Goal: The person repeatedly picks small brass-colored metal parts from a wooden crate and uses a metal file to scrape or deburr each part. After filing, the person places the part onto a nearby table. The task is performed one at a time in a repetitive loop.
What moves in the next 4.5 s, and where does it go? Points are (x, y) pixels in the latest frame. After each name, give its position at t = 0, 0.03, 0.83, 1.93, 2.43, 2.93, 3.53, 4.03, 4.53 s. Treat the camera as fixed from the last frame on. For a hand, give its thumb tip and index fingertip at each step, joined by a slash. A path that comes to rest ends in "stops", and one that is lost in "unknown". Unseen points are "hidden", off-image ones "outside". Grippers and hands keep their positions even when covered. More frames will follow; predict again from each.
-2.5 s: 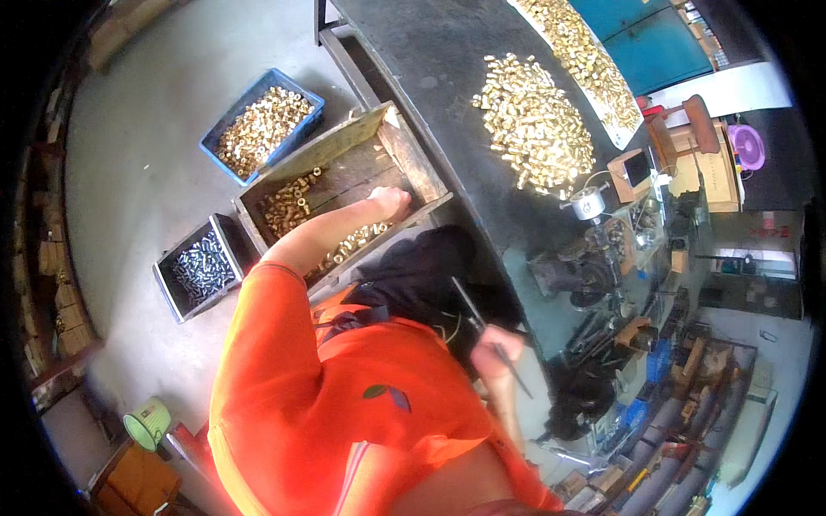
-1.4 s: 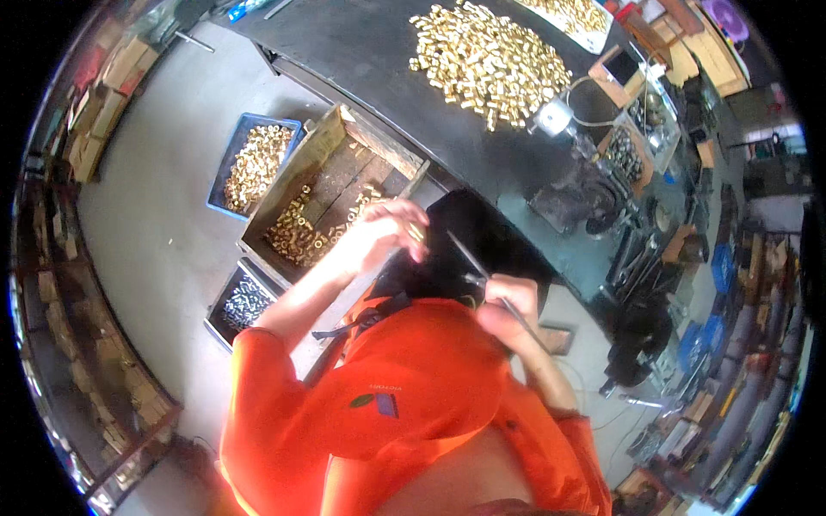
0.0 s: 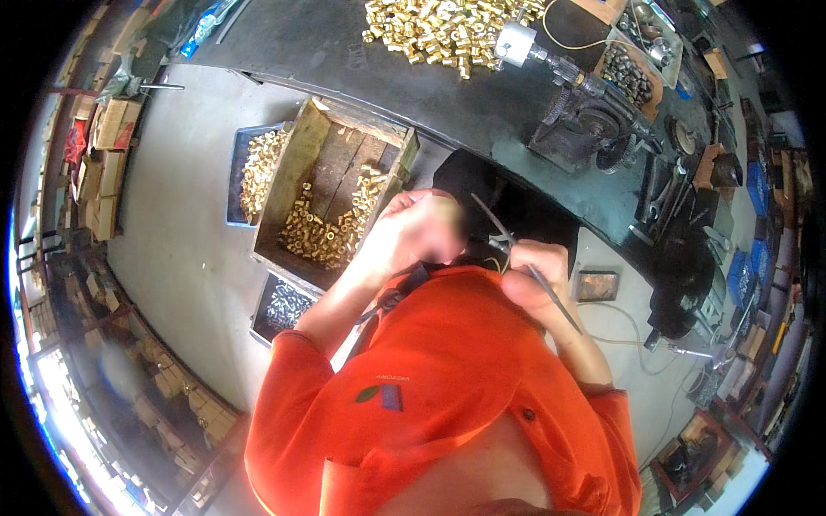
metal file: (527, 262) (525, 263) (515, 293) (497, 267) (519, 263) (521, 266) (504, 256) stops
short metal plug gauge: (499, 244) (498, 246) (479, 278) (460, 244) (499, 257) hidden hidden hidden hidden
small brass fitting: (445, 209) (445, 209) (436, 202) (457, 207) (462, 48) hidden hidden hidden hidden
left hand: (426, 189)/(452, 206) (425, 187)/(452, 207) (436, 209)/(438, 193) (452, 215)/(462, 200) (463, 56)/(467, 47) (374, 79)/(374, 72) (408, 166)/(406, 159) (405, 174)/(403, 170) (359, 154)/(363, 155)
right hand: (504, 279)/(530, 275) (503, 280)/(529, 276) (489, 311)/(523, 304) (468, 277)/(494, 269) (508, 286)/(530, 288) (509, 287)/(528, 287) (490, 282)/(515, 276) (503, 280)/(518, 274) (496, 280)/(514, 274)

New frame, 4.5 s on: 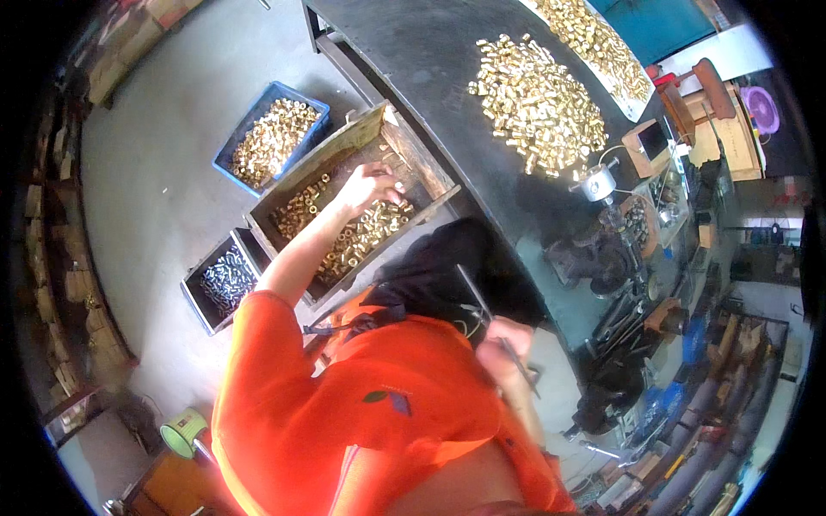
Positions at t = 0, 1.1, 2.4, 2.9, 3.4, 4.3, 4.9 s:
metal file: (498, 330) (509, 333) (504, 330) (505, 325) (502, 344) (513, 339) (510, 337)
short metal plug gauge: hidden (491, 311) (481, 311) (481, 306) (485, 332) hidden hidden
small brass fitting: (398, 188) (469, 298) (447, 247) (449, 249) (447, 235) (555, 111) hidden
left hand: (395, 179)/(397, 181) (464, 311)/(477, 299) (446, 253)/(458, 241) (448, 257)/(457, 245) (447, 242)/(449, 239) (559, 128)/(558, 116) (404, 187)/(411, 175)
right hand: (482, 346)/(499, 346) (488, 342)/(505, 343) (484, 339)/(500, 343) (485, 333)/(499, 337) (484, 359)/(506, 364) (497, 350)/(513, 358) (492, 351)/(510, 354)

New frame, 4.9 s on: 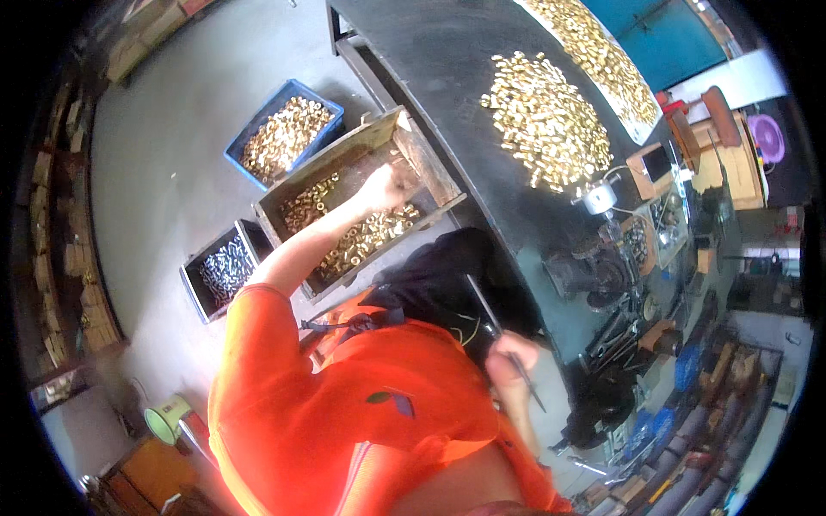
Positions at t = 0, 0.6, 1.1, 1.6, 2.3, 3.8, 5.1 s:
short metal plug gauge: hidden hidden (483, 318) (485, 311) (501, 321) (488, 321) (482, 318)
small brass fitting: hidden hidden (457, 277) (471, 299) (469, 278) hidden hidden
left hand: (412, 192)/(420, 181) (407, 217)/(408, 212) (458, 264)/(460, 273) (477, 283)/(471, 298) (469, 286)/(475, 280) (533, 133)/(536, 121) (408, 193)/(404, 191)
right hand: (488, 355)/(505, 360) (486, 358)/(501, 362) (479, 347)/(500, 352) (480, 341)/(498, 345) (491, 348)/(510, 354) (487, 346)/(502, 354) (478, 346)/(496, 353)

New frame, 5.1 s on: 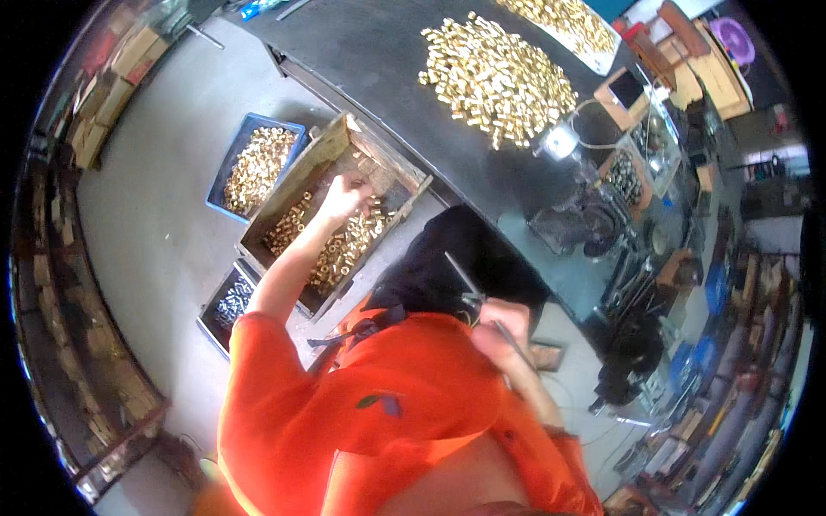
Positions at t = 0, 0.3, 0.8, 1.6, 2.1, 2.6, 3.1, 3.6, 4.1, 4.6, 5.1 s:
metal file: (492, 315) (486, 314) (484, 324) (507, 350) (481, 331) (503, 334) (500, 329) (497, 322) (495, 323) (493, 314) (488, 311)
short metal plug gauge: (472, 299) (460, 299) (463, 303) (482, 340) (448, 302) (479, 318) (479, 316) (476, 310) (472, 303) (469, 297) (466, 294)
small brass fitting: hidden (434, 284) (453, 297) (436, 272) (449, 281) (477, 146) hidden hidden hidden hidden hidden
small brass fitting: hidden hidden hidden hidden hidden hidden hidden hidden hidden (446, 274) (456, 289)
left hand: (376, 192)/(373, 191) (430, 267)/(435, 280) (456, 284)/(451, 299) (435, 277)/(441, 264) (442, 288)/(453, 273) (478, 153)/(480, 138) (434, 117)/(434, 107) (376, 210)/(378, 204) (367, 202)/(366, 195) (437, 260)/(450, 272) (461, 274)/(453, 292)
right hand: (475, 329)/(495, 331) (466, 328)/(487, 327) (464, 329)/(482, 329) (484, 373)/(514, 370) (453, 330)/(472, 327) (482, 341)/(504, 348) (486, 342)/(505, 345) (484, 340)/(503, 338) (480, 341)/(499, 338) (474, 327)/(492, 326) (470, 322)/(486, 321)

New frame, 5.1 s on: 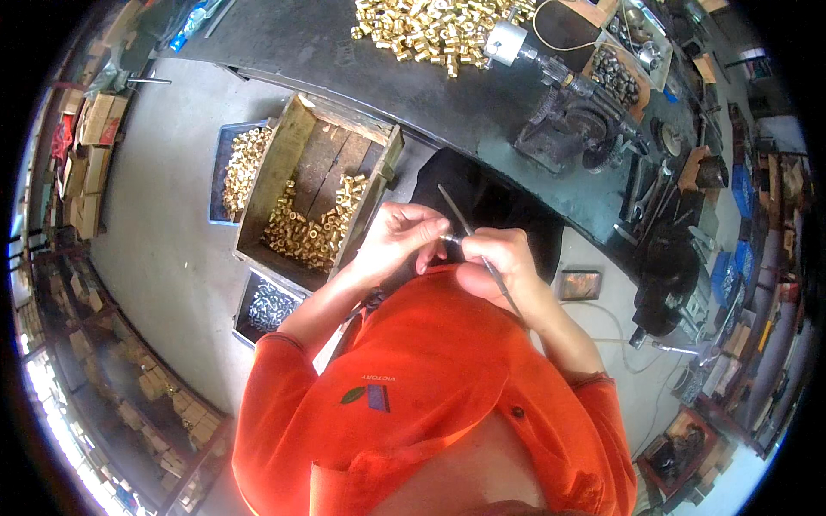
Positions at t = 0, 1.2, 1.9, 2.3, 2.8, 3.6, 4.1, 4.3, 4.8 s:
metal file: (484, 253) (491, 277) (495, 271) (496, 264) (488, 257) stops
short metal plug gauge: (454, 240) (456, 265) (464, 258) (468, 252) (466, 251) (462, 249) (460, 241) stops
small brass fitting: (443, 236) (423, 209) (434, 99) hidden hidden hidden hidden hidden hidden
small brass fitting: hidden hidden hidden hidden hidden (353, 164) (435, 234) (436, 230) (449, 235)
left hand: (443, 220)/(442, 241) (426, 216)/(429, 202) (434, 101)/(434, 90) (405, 37)/(403, 19) (362, 185)/(362, 175) (357, 174)/(353, 165) (423, 214)/(441, 225) (426, 209)/(447, 232) (450, 238)/(457, 233)
right hand: (466, 270)/(484, 265) (466, 297)/(492, 290) (478, 286)/(501, 287) (483, 276)/(502, 278) (479, 284)/(500, 276) (479, 282)/(502, 276) (471, 272)/(494, 268) (469, 272)/(489, 268) (455, 262)/(479, 263)

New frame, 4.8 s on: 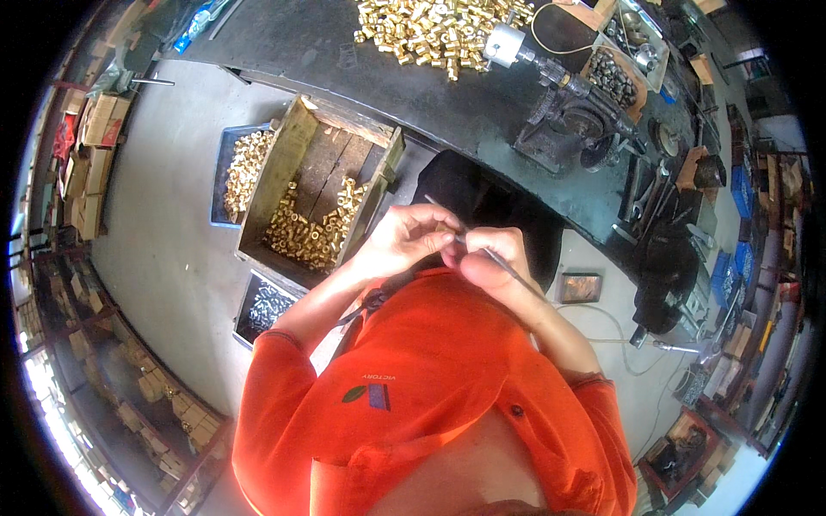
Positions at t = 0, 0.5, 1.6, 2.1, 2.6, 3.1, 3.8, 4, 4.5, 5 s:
metal file: (492, 253) (500, 276) (497, 275) (505, 267) (513, 255) (503, 253) (499, 256) stops
short metal plug gauge: (461, 237) (467, 262) (465, 264) hidden hidden hidden hidden (463, 249) (469, 241) (472, 236)
small brass fitting: (450, 233) (427, 202) (425, 144) hidden hidden hidden hidden hidden hidden hidden
small brass fitting: hidden hidden hidden hidden hidden hidden (361, 164) (389, 186) (447, 225) (464, 228)
left hand: (452, 237)/(458, 232) (422, 210)/(427, 194) (432, 148)/(429, 138) (425, 11)/(424, 2) (378, 179)/(380, 171) (392, 179)/(394, 169) (361, 159)/(361, 160) (379, 172)/(391, 182) (442, 207)/(450, 228) (464, 227)/(468, 220)
right hand: (457, 260)/(480, 262) (478, 296)/(506, 290) (474, 290)/(502, 287) (492, 278)/(511, 281) (505, 284)/(520, 279) (497, 277)/(510, 272) (486, 279)/(505, 275) (477, 277)/(495, 273) (478, 274)/(499, 269) (475, 261)/(493, 260)

